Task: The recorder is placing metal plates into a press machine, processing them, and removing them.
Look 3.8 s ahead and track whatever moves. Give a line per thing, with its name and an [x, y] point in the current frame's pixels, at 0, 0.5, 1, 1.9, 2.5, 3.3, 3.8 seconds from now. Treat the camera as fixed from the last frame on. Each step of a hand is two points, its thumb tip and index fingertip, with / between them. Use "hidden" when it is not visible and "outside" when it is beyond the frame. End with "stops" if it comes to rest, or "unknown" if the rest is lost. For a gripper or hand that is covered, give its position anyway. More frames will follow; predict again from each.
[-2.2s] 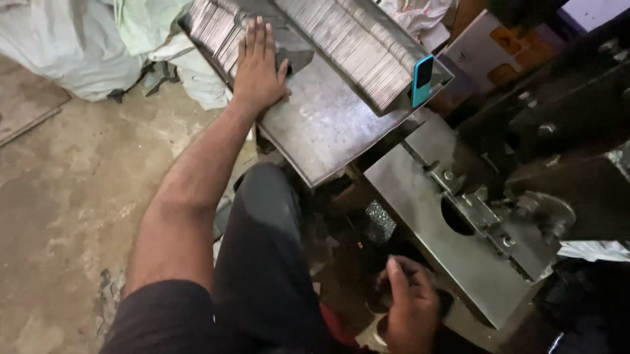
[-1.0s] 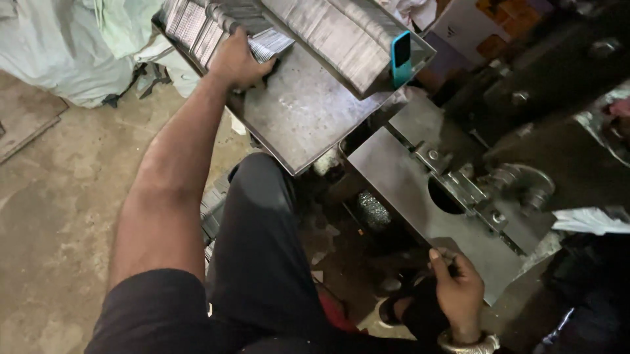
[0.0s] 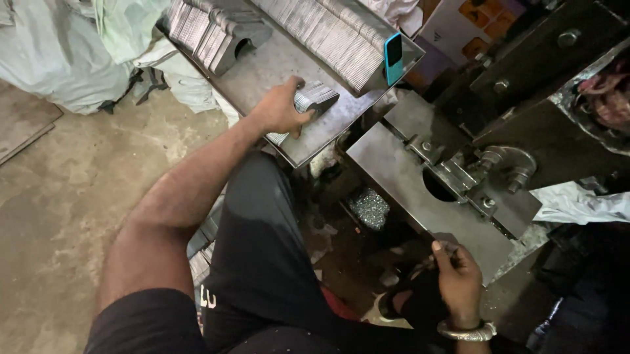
stack of notched metal blanks: [309, 102] [317, 98] [391, 124] [408, 154] stops
rusty notched metal plate: hidden hidden hidden hidden hidden [428, 147] [480, 225]
left hand: [310, 115]/[300, 83] [317, 115]/[312, 86] [385, 150]/[401, 106] [393, 176]/[411, 143] [378, 161]/[391, 151] [415, 168]/[422, 157] [443, 259]/[462, 245]
right hand: [437, 245]/[436, 245] [431, 252]/[433, 247] [440, 264]/[442, 260] [445, 261]/[452, 256] [441, 242]/[445, 241] [469, 275]/[477, 271] [518, 255]/[525, 254]

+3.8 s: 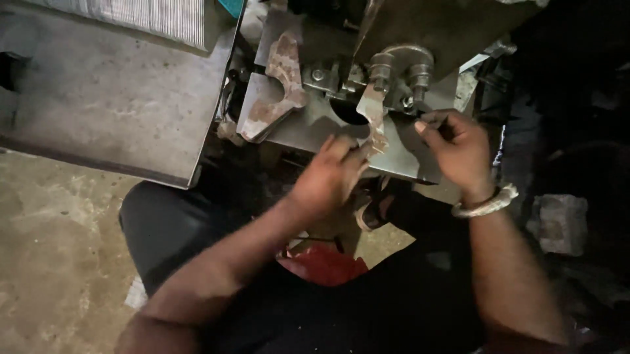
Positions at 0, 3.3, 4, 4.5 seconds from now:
rusty notched metal plate: [374, 120] [360, 128] [354, 147] [351, 145]
left hand: [361, 173]/[370, 149] [358, 173]/[363, 156] [270, 131]/[272, 112] [273, 129]/[278, 103]
right hand: [420, 127]/[427, 121] [375, 162]/[366, 134] [365, 129]/[355, 140] [361, 124]/[350, 131]

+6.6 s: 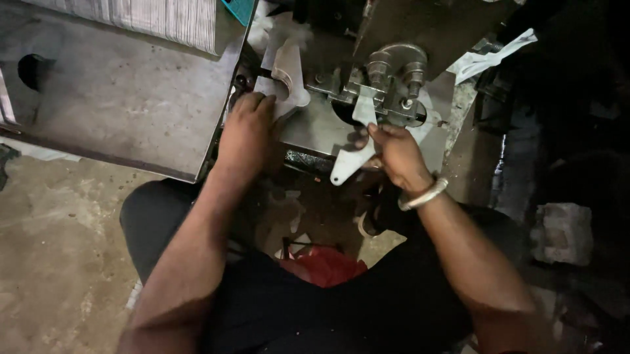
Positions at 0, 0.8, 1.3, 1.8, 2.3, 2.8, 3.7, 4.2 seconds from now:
rusty notched metal plate: [362, 140] [360, 138] [431, 124] [428, 117] stops
notched metal plate: [289, 84] [349, 122] [370, 126] [368, 127] [359, 154] [357, 141] [357, 138] [352, 138]
notched metal plate: hidden hidden [288, 87] [288, 87] [288, 87] [288, 87] [288, 87] [320, 108]
left hand: [284, 118]/[271, 97] [333, 156]/[337, 138] [357, 166]/[365, 145] [359, 166]/[366, 141] [355, 160]/[350, 126] [276, 126]/[278, 100] [271, 125]/[279, 102] [305, 138]/[313, 118]
right hand: [373, 126]/[363, 135] [375, 121]/[368, 126] [445, 120]/[445, 116] [423, 117]/[425, 109] [370, 168]/[365, 153] [364, 125]/[356, 135] [364, 119]/[355, 130] [364, 119]/[355, 127]

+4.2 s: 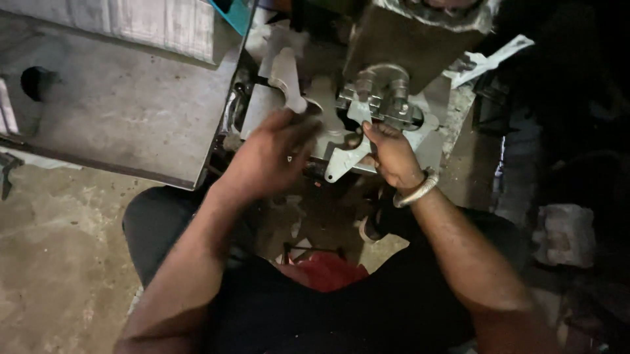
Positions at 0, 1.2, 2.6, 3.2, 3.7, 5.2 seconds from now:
notched metal plate: [356, 144] [436, 123] [436, 123] hidden hidden hidden
notched metal plate: [325, 116] [371, 137] [360, 143] [437, 132] [437, 123] [435, 122]
notched metal plate: hidden [290, 100] [338, 122] [373, 130] [372, 132] [362, 148]
left hand: [309, 145]/[318, 126] [364, 174]/[368, 151] [322, 150]/[329, 132] [354, 173]/[367, 156] [363, 171]/[368, 148] [278, 133]/[286, 104]
right hand: [369, 125]/[359, 132] [435, 134]/[438, 126] [372, 125]/[362, 131] [452, 124]/[451, 125] [448, 114]/[460, 109] [371, 129]/[363, 136]

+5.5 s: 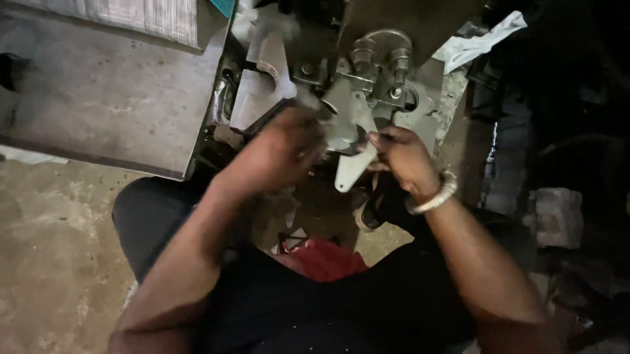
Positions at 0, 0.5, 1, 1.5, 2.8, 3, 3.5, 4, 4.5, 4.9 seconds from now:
notched metal plate: [361, 144] [426, 114] [424, 106] [424, 106] hidden hidden hidden hidden hidden hidden
notched metal plate: [338, 120] [363, 115] [360, 117] [347, 152] [421, 127] [421, 112] [427, 107] stops
notched metal plate: hidden [279, 82] [279, 82] [279, 82] [360, 114] [360, 115] [364, 120] [357, 118] [350, 147] [350, 130]
left hand: [322, 149]/[329, 131] [357, 159]/[359, 134] [355, 157]/[358, 134] [321, 130]/[309, 97] [354, 153]/[356, 128] [352, 157]/[357, 133] [354, 161]/[360, 133] [351, 160]/[356, 138] [302, 116]/[290, 83] [266, 116]/[271, 89]
right hand: [378, 136]/[370, 136] [438, 104]/[439, 104] [427, 106]/[440, 97] [358, 149]/[357, 153] [431, 122]/[432, 119] [437, 104]/[438, 104] [409, 122]/[439, 105] [377, 142]/[420, 104] [358, 143]/[357, 150] [359, 110]/[352, 121]

